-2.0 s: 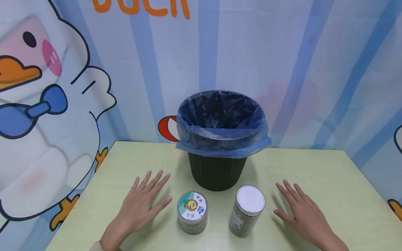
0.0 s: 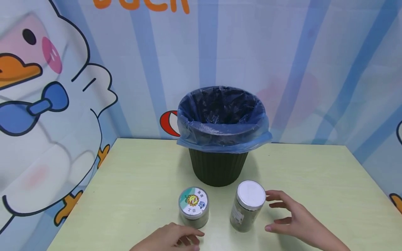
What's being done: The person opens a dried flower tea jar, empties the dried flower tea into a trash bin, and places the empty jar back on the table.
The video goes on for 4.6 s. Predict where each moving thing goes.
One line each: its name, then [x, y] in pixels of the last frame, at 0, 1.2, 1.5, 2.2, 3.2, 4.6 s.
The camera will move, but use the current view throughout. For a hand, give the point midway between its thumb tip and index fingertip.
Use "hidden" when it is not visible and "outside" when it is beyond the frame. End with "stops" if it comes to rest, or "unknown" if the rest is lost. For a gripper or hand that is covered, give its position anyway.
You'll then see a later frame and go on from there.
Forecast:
tall clear flower tea jar: [246, 211] [246, 211] [245, 209] [245, 208] [249, 207] [252, 202]
white round jar lid: [251, 194] [251, 194] [251, 193] [251, 193] [256, 193] [264, 190]
left hand: [200, 235] [238, 197] [243, 196] [247, 198] [249, 199] [248, 196]
right hand: [259, 202] [248, 187] [241, 186] [239, 188] [244, 191] [250, 190]

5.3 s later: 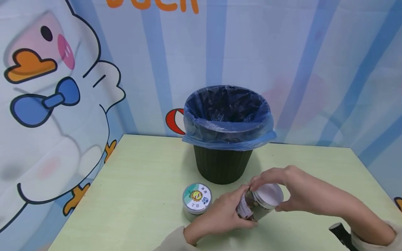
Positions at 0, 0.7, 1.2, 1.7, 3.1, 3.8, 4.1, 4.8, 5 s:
right hand: [256, 194] [252, 192] [251, 180] [251, 186] [258, 191] [256, 189] [253, 180] [255, 181] [255, 185]

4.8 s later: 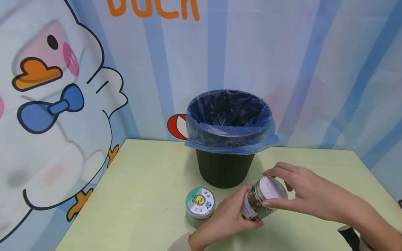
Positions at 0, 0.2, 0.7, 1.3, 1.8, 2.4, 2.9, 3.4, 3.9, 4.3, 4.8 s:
tall clear flower tea jar: [258, 202] [259, 201] [259, 201] [261, 203] [258, 201] [257, 200] [256, 197] [252, 194] [244, 190] [237, 184] [225, 176]
white round jar lid: [273, 190] [274, 192] [274, 191] [278, 197] [276, 193] [279, 192] [292, 187] [295, 187] [289, 192] [284, 204] [278, 215]
left hand: [255, 199] [255, 198] [255, 200] [256, 201] [254, 198] [254, 197] [252, 195] [248, 193] [241, 189] [236, 185] [226, 177]
right hand: [258, 185] [258, 189] [257, 188] [262, 198] [260, 189] [262, 190] [273, 184] [277, 183] [271, 188] [267, 199] [263, 209]

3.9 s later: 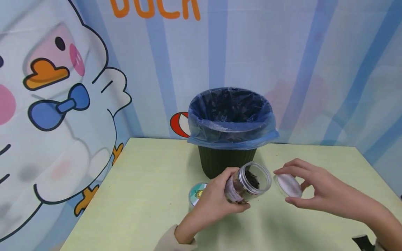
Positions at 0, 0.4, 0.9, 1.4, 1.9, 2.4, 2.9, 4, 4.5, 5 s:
tall clear flower tea jar: [245, 185] [239, 179] [227, 172] [217, 169] [210, 166] [196, 161] [179, 155] [175, 139] [182, 131] [186, 124]
white round jar lid: [288, 185] [284, 197] [279, 209] [277, 214] [279, 214] stops
left hand: [243, 184] [237, 180] [227, 173] [219, 169] [213, 166] [199, 162] [183, 157] [177, 143] [182, 136] [183, 129]
right hand: [271, 182] [268, 193] [264, 204] [263, 208] [265, 210] [266, 210] [265, 210] [280, 144] [275, 112] [263, 102]

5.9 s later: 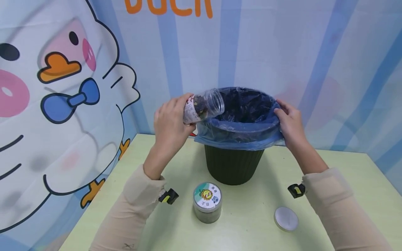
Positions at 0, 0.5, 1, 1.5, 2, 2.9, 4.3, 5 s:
tall clear flower tea jar: [200, 107] [205, 103] [206, 96] [200, 85] [204, 90] [208, 93] [213, 98] [212, 98]
left hand: [194, 111] [198, 106] [199, 99] [194, 90] [199, 94] [203, 94] [207, 89] [210, 90]

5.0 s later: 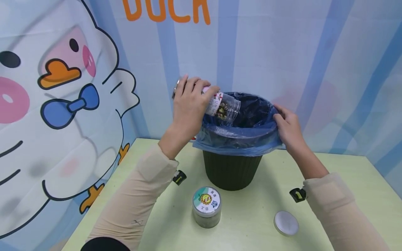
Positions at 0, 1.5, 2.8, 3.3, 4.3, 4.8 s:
tall clear flower tea jar: [211, 102] [213, 102] [213, 100] [212, 99] [219, 100] [217, 99]
left hand: [209, 94] [215, 96] [220, 94] [217, 94] [227, 96] [225, 95]

